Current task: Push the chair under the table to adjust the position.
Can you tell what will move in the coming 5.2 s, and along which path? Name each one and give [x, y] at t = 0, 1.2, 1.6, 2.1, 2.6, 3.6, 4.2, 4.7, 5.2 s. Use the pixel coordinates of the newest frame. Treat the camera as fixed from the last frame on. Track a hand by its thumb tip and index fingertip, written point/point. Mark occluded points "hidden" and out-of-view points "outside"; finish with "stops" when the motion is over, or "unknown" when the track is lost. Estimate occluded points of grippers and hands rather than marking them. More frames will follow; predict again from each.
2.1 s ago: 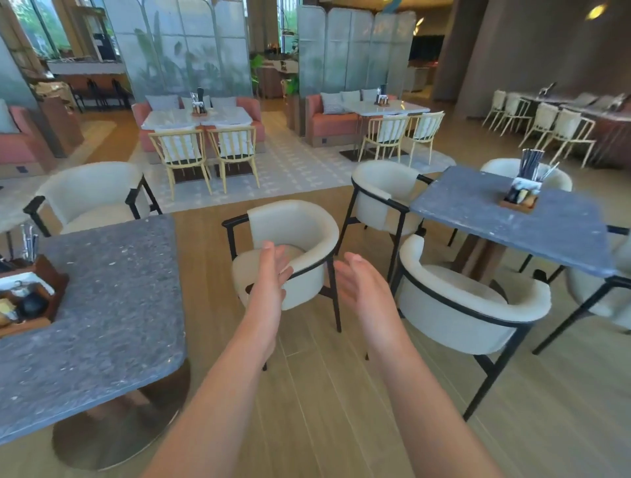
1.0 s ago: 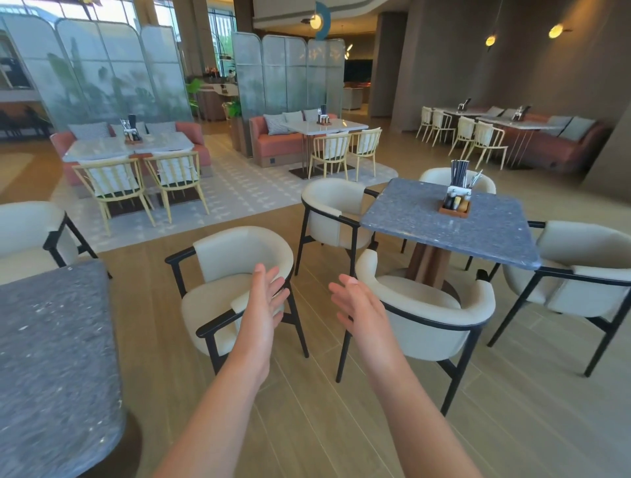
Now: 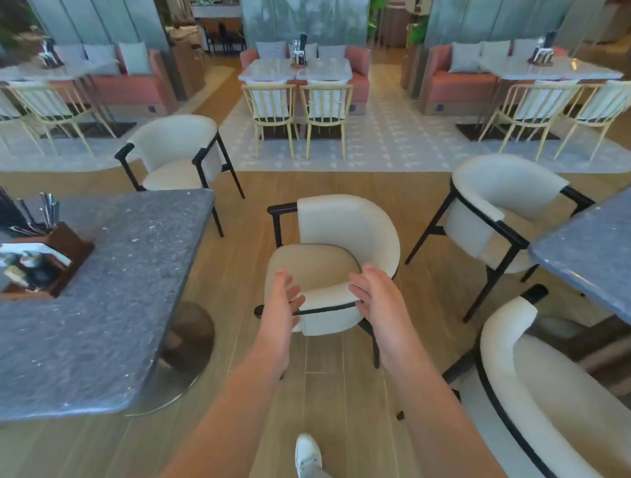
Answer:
cream armchair with black frame: [330, 266] [330, 266] [330, 266] [329, 266] [322, 269] [289, 281] [299, 276] stops
left hand: [283, 268]/[297, 273] [267, 249]/[273, 259] [269, 291]/[266, 308] [267, 301]/[279, 308] [257, 299]/[268, 303] [209, 320]/[222, 326] [215, 292]/[224, 294] [251, 233]/[256, 240] [255, 210]/[258, 220]
right hand: [363, 271]/[349, 276] [275, 237]/[276, 242] [268, 285]/[269, 288] [267, 305]/[273, 308] [253, 303]/[253, 308] [208, 323]/[211, 327] [230, 273]/[231, 277] [265, 212]/[265, 219] [266, 198]/[266, 206]

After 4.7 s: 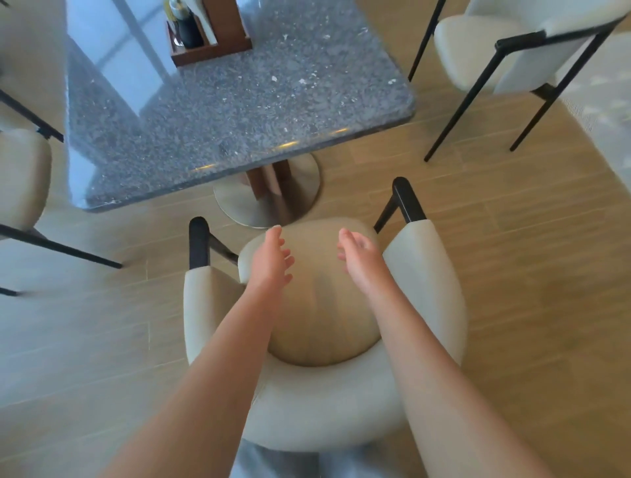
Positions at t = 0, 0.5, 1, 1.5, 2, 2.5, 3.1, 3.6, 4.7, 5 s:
cream armchair with black frame: [320, 325] [320, 325] [320, 325] [311, 297] [303, 288] [260, 337] stops
left hand: [279, 228]/[289, 240] [338, 209]/[339, 220] [410, 185]/[419, 194] [406, 188]/[413, 195] [383, 177]/[388, 187] [372, 153]/[373, 165] [390, 70]/[376, 92] outside outside outside
right hand: [343, 229]/[337, 235] [385, 214]/[383, 218] [413, 186]/[411, 190] [401, 192]/[400, 199] [381, 179]/[381, 186] [384, 150]/[380, 164] [431, 29]/[413, 55] outside outside outside

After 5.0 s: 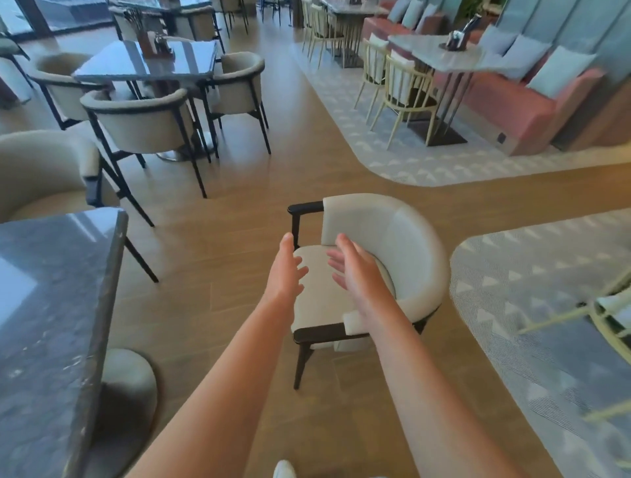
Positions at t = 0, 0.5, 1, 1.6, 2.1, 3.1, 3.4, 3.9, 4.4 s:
cream armchair with black frame: [367, 271] [367, 271] [367, 271] [357, 277] [358, 277] [357, 279] [350, 280] [307, 291] [281, 298]
left hand: [290, 236]/[295, 246] [274, 253]/[277, 270] [295, 324]/[292, 330] [301, 332]/[303, 338] [301, 332]/[304, 340] [301, 329]/[306, 328] [289, 326]/[294, 321] [213, 341]/[222, 338] [179, 365]/[188, 362]
right hand: [337, 233]/[329, 241] [297, 236]/[295, 247] [307, 319]/[306, 323] [305, 333]/[304, 337] [305, 333]/[305, 336] [304, 334]/[303, 337] [291, 329]/[293, 333] [214, 345]/[226, 350] [180, 369]/[193, 371]

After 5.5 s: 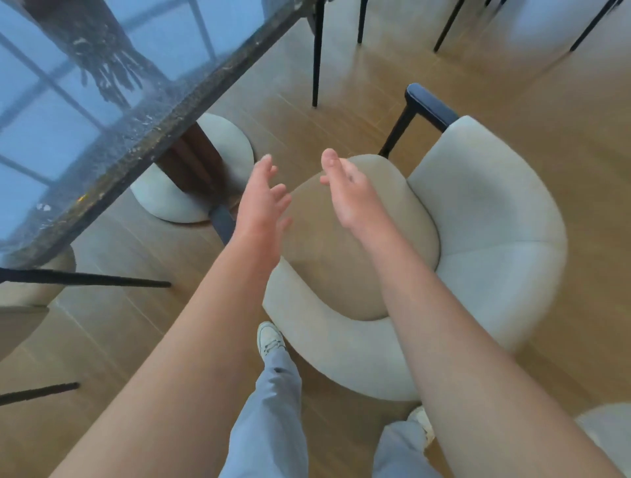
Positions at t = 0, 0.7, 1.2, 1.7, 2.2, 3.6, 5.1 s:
cream armchair with black frame: [409, 251] [409, 251] [409, 251] [409, 251] [409, 251] [349, 228] [332, 121]
left hand: [270, 160]/[281, 168] outside outside outside/[510, 23] [452, 49]/[454, 59] [341, 88]/[333, 94] unknown
right hand: [328, 148]/[325, 159] outside outside outside [468, 39]/[455, 50] [355, 88]/[338, 85] outside

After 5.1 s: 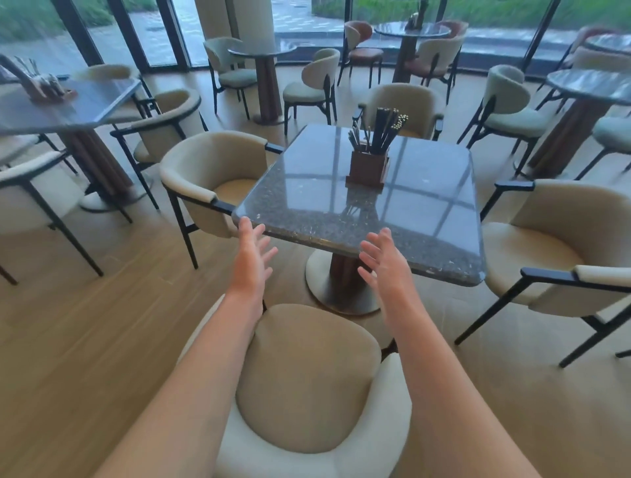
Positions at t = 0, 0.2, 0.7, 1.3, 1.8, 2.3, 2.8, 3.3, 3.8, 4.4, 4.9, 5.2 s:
beige armchair with black frame: [557, 251] [557, 251] [557, 251] [557, 251] [557, 251] [557, 251] [557, 251] [562, 255] [543, 249] [546, 250] [568, 240] [568, 240]
left hand: [242, 220]/[265, 223] [280, 215]/[297, 219] [595, 235]/[574, 242] outside outside [547, 227]/[551, 228] [539, 263]/[541, 272] [534, 271]/[530, 272] [500, 258]/[498, 259] [497, 257]/[493, 260] [493, 229]/[483, 244] [532, 179]/[527, 190]
right hand: [382, 231]/[369, 237] [420, 231]/[404, 233] outside outside outside [580, 200]/[569, 209] [547, 261]/[536, 264] [543, 274]/[548, 274] [509, 261]/[513, 266] [504, 260]/[503, 264] [523, 217]/[515, 230] [578, 168]/[560, 179]

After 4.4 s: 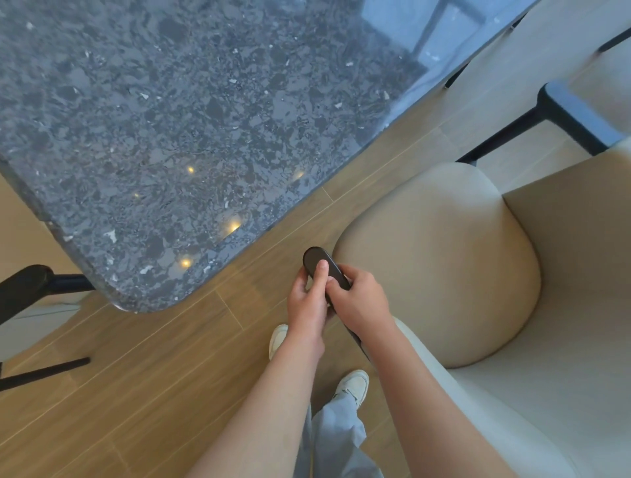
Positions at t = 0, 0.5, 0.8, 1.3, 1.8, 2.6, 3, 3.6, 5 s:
beige armchair with black frame: [488, 291] [526, 310] [526, 310] [526, 310] [526, 310] [526, 310] [526, 310] [526, 310] [499, 253]
left hand: [326, 263]/[328, 262] [338, 210]/[320, 224] [504, 126]/[482, 159] unknown
right hand: [329, 279]/[326, 283] [417, 228]/[396, 241] outside unknown

